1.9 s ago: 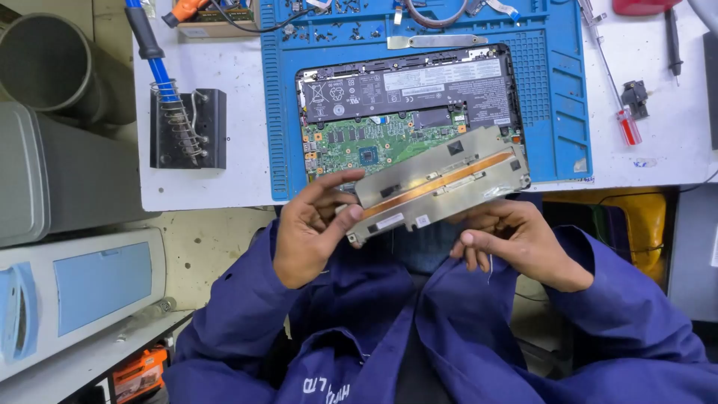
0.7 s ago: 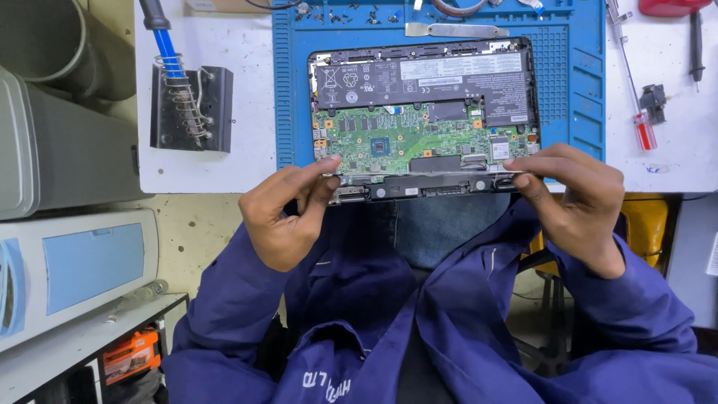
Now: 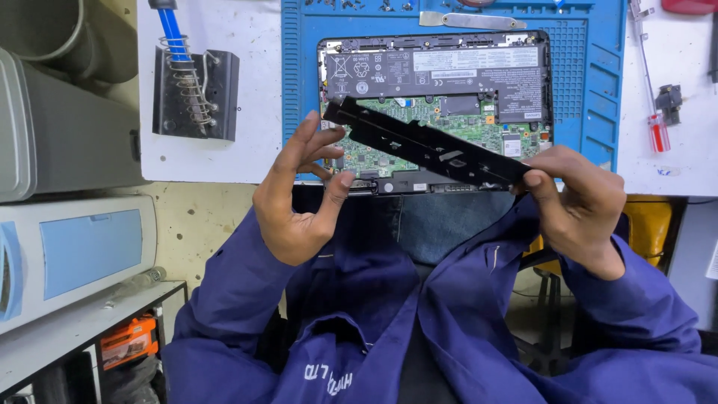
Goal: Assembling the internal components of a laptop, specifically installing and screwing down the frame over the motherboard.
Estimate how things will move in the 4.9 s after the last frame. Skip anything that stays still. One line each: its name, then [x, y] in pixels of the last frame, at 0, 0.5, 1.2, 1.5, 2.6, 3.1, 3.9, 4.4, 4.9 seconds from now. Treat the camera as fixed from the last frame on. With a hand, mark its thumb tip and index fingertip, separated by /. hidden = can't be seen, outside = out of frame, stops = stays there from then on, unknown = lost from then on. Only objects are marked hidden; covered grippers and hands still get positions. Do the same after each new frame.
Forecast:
metal heat-sink plate with copper pipe: [426, 144] [434, 222] [386, 211] [397, 168] [379, 146] [386, 143] [401, 141] [407, 140] [410, 203]
left hand: [348, 176]/[310, 123] [400, 232]/[402, 233] [406, 267]/[388, 244] [392, 244]/[376, 224] [353, 174]/[362, 151] [360, 176]/[363, 153] [361, 174]/[364, 149] [362, 173]/[365, 149] [369, 213]/[355, 190]
right hand: [531, 175]/[523, 172] [544, 249]/[512, 238] [410, 277]/[422, 217] [441, 212]/[454, 159] [444, 172]/[417, 132] [457, 167]/[437, 122] [457, 170]/[453, 129] [457, 164]/[453, 127] [502, 221]/[481, 206]

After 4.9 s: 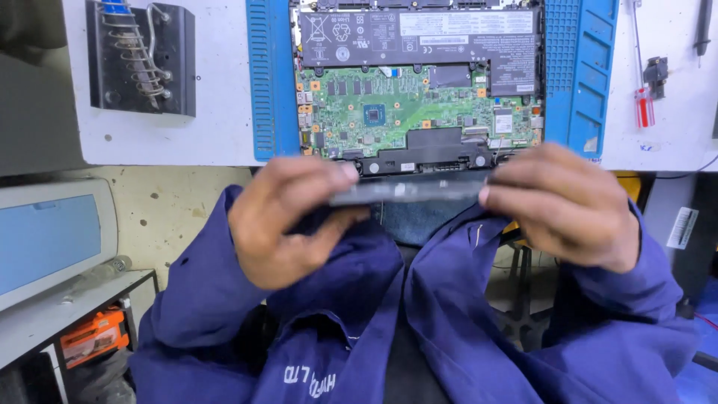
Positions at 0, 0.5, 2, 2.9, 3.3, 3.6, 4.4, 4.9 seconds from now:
metal heat-sink plate with copper pipe: [409, 192] [432, 226] [410, 236] hidden hidden [407, 231] stops
red-handled screwdriver: [642, 84] [642, 84] hidden outside outside [570, 35] [586, 79] [609, 108]
left hand: [363, 203]/[348, 178] [400, 228]/[389, 237] [378, 240]/[387, 234] [590, 157]/[607, 119] [575, 207]/[594, 171] [445, 153]/[456, 128] [439, 130]/[446, 114] [434, 129]/[448, 119]
right hand: [508, 209]/[483, 193] [630, 135]/[649, 128] unknown

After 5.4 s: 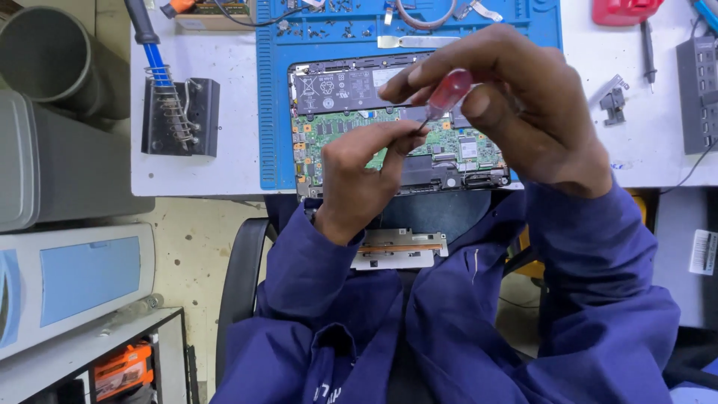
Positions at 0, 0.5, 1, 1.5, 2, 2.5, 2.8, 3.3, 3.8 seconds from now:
red-handled screwdriver: [440, 104] [449, 96] [449, 97] [485, 93] [502, 107] [515, 112] [513, 113] [530, 119] [634, 329]
left hand: [418, 139]/[422, 129] [425, 136]/[425, 127] [431, 136]/[419, 125] [401, 158]/[398, 149] [381, 154]/[395, 154] [378, 149]/[389, 151] [397, 148]/[390, 147] [395, 150]/[400, 150] [562, 205]/[566, 203]
right hand: [468, 109]/[424, 79] [420, 116]/[414, 74] [415, 131]/[407, 88] [445, 118]/[442, 74] [460, 119]/[453, 76] [483, 103]/[464, 74] [482, 108]/[465, 74] [500, 113]/[480, 78] [635, 360]/[566, 259]

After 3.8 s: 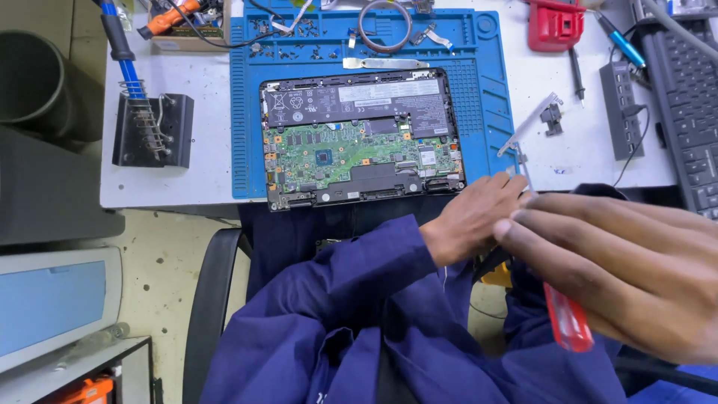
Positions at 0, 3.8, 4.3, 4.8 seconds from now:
metal heat-sink plate with copper pipe: [331, 244] [371, 155] [371, 149] [381, 145]
red-handled screwdriver: [555, 286] hidden hidden [547, 205]
left hand: [517, 207]/[520, 206] [349, 181]/[358, 154] [379, 184]/[388, 143] [422, 173]/[422, 143]

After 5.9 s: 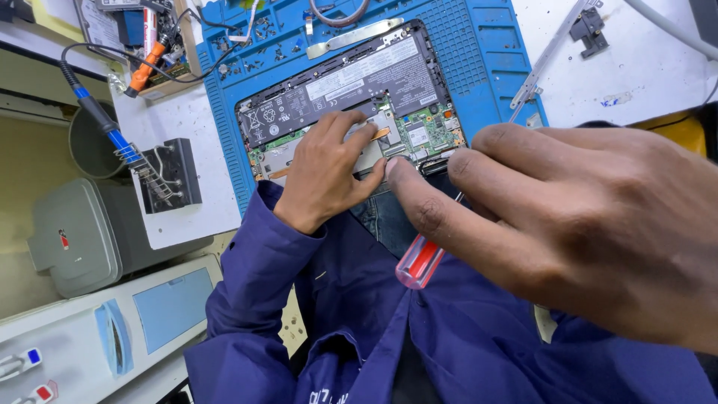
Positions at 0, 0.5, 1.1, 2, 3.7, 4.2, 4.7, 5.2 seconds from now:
metal heat-sink plate with copper pipe: [331, 151] [325, 156] [308, 157] [289, 162] stops
red-handled screwdriver: [440, 227] [431, 221] [354, 53] [366, 59] [371, 25] [347, 30] [330, 53] [354, 30]
left hand: [384, 162]/[375, 131] [382, 164]/[372, 135] [383, 131]/[384, 99] [385, 111]/[385, 110] [391, 93]/[360, 57] [365, 78]/[382, 64] [377, 82]/[381, 69] [360, 215]/[338, 172]
right hand: [450, 189]/[405, 173] [462, 179]/[390, 171] [348, 53]/[344, 18] [361, 40]/[367, 30] [327, 22]/[387, 2] [329, 39]/[345, 5] [330, 34]/outside [370, 15]/outside

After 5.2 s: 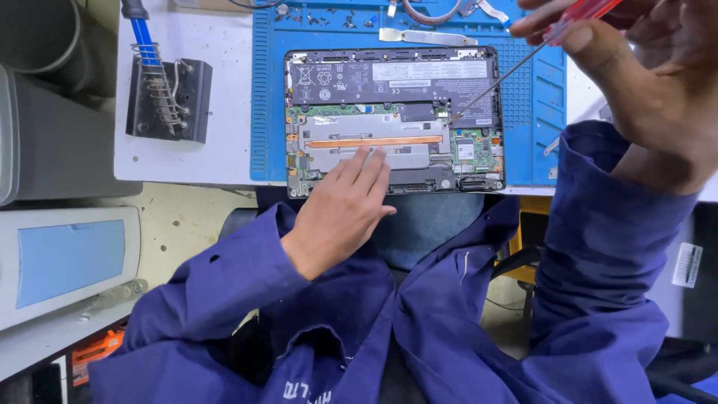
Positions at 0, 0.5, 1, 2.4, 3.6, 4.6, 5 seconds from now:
red-handled screwdriver: [547, 42] [569, 41] [503, 51] [454, 108] [435, 95] [414, 90] [419, 93]
left hand: [393, 211]/[387, 164] [373, 200]/[368, 171] [368, 201]/[369, 172] [389, 204]/[384, 155] [390, 158]/[396, 142] stops
right hand: [567, 35]/outside [572, 20]/[559, 26] [490, 45]/outside [428, 106]/[491, 41] [393, 74]/[427, 29] [437, 71]/[416, 17] [447, 76]/[423, 16]

